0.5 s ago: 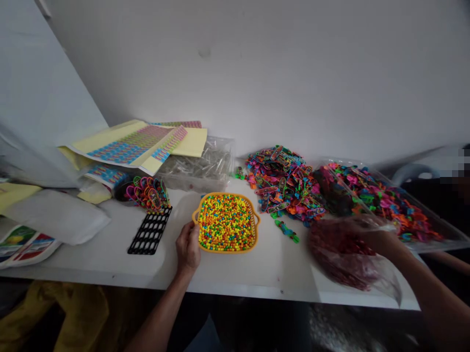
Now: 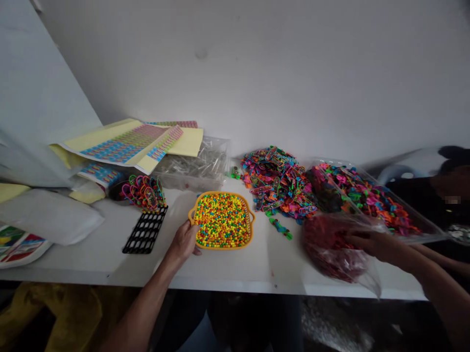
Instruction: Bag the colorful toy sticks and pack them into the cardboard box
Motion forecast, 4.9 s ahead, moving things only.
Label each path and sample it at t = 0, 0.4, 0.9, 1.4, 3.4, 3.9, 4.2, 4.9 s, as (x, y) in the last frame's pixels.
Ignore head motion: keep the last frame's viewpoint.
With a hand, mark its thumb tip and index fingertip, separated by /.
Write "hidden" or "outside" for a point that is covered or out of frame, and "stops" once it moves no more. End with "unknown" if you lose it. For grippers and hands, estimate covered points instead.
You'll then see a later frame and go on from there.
yellow basket of colorful beads: (222, 221) (226, 218) (229, 222) (227, 222) (234, 221) stops
handful of red plastic caps: hidden hidden (294, 214) (250, 202) (240, 207) (252, 215) stops
clear plastic toy tube: hidden hidden hidden hidden hidden (228, 186) (231, 213) (231, 217)
left hand: (199, 229)/(202, 225) (204, 230)/(207, 227) (206, 229)/(210, 227) (206, 227)/(212, 227) (217, 170)/(217, 171) (229, 191)/(232, 186) (235, 219)/(243, 213) (229, 220)/(225, 217)

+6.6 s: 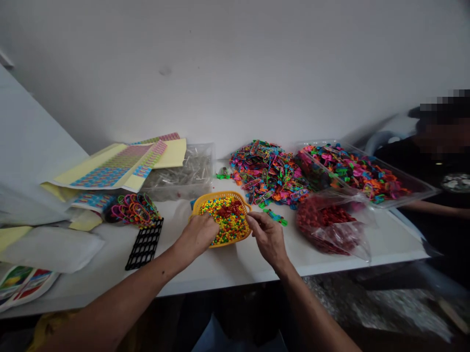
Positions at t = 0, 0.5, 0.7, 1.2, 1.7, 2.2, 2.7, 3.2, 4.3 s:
clear plastic toy tube: (248, 216) hidden hidden hidden hidden hidden (239, 211) (243, 213) (239, 216)
left hand: (212, 227)/(214, 233) (220, 228)/(221, 234) (222, 227)/(223, 232) (218, 228)/(220, 232) (219, 227)/(221, 229) (220, 227)/(222, 228) (222, 224)/(226, 221) (221, 224)/(222, 228) (223, 223)/(224, 227)
right hand: (248, 219)/(245, 217) (242, 212)/(240, 215) (239, 212)/(240, 214) (235, 212)/(234, 211) (235, 210)/(234, 209) (237, 208)/(236, 206) (240, 212)/(238, 210) (244, 214)/(242, 212) (240, 217)/(238, 214)

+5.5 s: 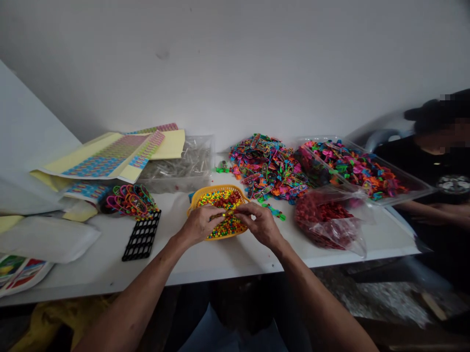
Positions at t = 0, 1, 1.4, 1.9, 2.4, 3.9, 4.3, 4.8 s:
clear plastic toy tube: (234, 212) (229, 211) (252, 204) (274, 226) stops
clear plastic toy tube: hidden hidden hidden hidden (222, 216) (219, 203) (222, 207) (221, 209)
left hand: (223, 217)/(228, 213) (225, 215)/(231, 211) (223, 215)/(227, 211) (224, 213)/(226, 209) (223, 216)/(228, 211) (218, 210)/(223, 203) (221, 213)/(226, 207) (217, 214)/(224, 210)
right hand: (237, 215)/(234, 212) (234, 213)/(232, 213) (260, 209)/(257, 209) (275, 221)/(270, 216) (228, 219)/(229, 219) (224, 209)/(218, 206) (225, 213)/(221, 216) (223, 215)/(216, 211)

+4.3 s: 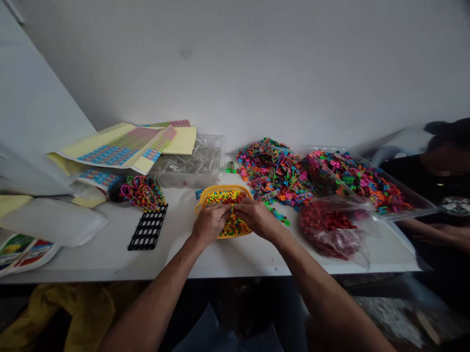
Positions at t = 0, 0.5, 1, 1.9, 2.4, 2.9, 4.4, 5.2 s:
clear plastic toy tube: (231, 206) (232, 209) (248, 212) (273, 241) (268, 237) stops
left hand: (229, 212)/(235, 207) (226, 213)/(233, 209) (234, 213)/(238, 213) (221, 221)/(225, 228) (232, 221)/(235, 225) (229, 220)/(233, 223) (232, 218)/(234, 220) (235, 217)/(240, 214)
right hand: (235, 212)/(231, 215) (233, 214)/(226, 210) (249, 213)/(244, 211) (275, 237)/(272, 234) (274, 226)/(270, 222) (257, 208)/(253, 205) (255, 204)/(255, 202) (246, 210)/(244, 210)

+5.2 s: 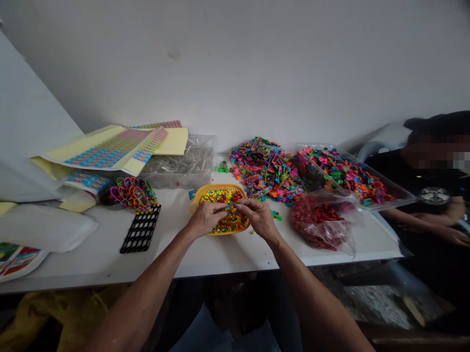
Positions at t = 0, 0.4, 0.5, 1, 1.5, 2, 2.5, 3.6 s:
clear plastic toy tube: (231, 205) (230, 206) (230, 206) (225, 203) (209, 196) (213, 199) (215, 200) (248, 202)
left hand: (227, 214)/(232, 211) (227, 214)/(232, 212) (227, 214)/(232, 211) (223, 210)/(229, 205) (211, 200)/(211, 195) (212, 204)/(215, 197) (213, 206)/(218, 201) (219, 207)/(220, 201)
right hand: (237, 207)/(235, 206) (235, 209)/(232, 209) (234, 210)/(232, 209) (230, 203)/(228, 206) (219, 204)/(222, 206) (226, 195)/(222, 199) (220, 200)/(216, 201) (253, 200)/(252, 199)

